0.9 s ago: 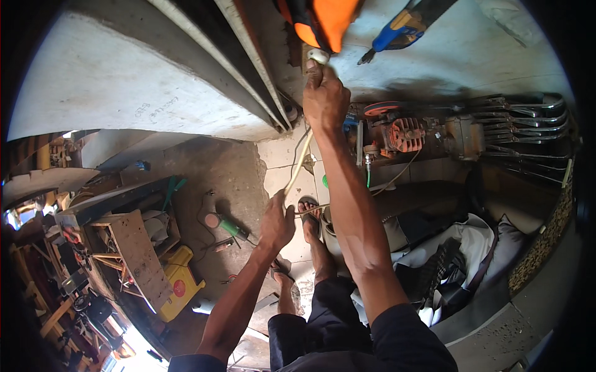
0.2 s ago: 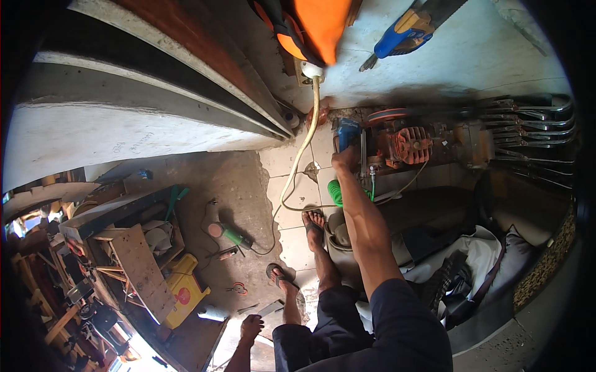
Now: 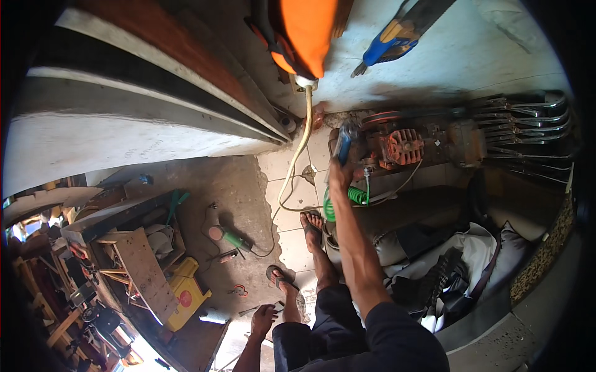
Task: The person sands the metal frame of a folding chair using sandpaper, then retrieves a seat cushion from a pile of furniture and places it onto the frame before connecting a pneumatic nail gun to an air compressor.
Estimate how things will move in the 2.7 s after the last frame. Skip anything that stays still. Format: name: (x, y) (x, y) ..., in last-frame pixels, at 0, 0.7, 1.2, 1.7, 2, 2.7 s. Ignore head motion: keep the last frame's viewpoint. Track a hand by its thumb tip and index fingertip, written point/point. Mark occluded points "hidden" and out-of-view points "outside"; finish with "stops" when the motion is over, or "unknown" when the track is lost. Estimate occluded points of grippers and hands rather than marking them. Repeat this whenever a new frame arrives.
blue pneumatic nail gun: (346, 144) outside hidden hidden hidden (297, 194)
green coiled air hose: (335, 202) (292, 337) hidden outside outside (327, 235)
left hand: (271, 309)/(274, 308) (244, 345)/(246, 336) outside (223, 327)/(229, 317) (273, 250)/(271, 233) (277, 274)/(278, 257)
right hand: (332, 157)/(338, 158) outside unknown

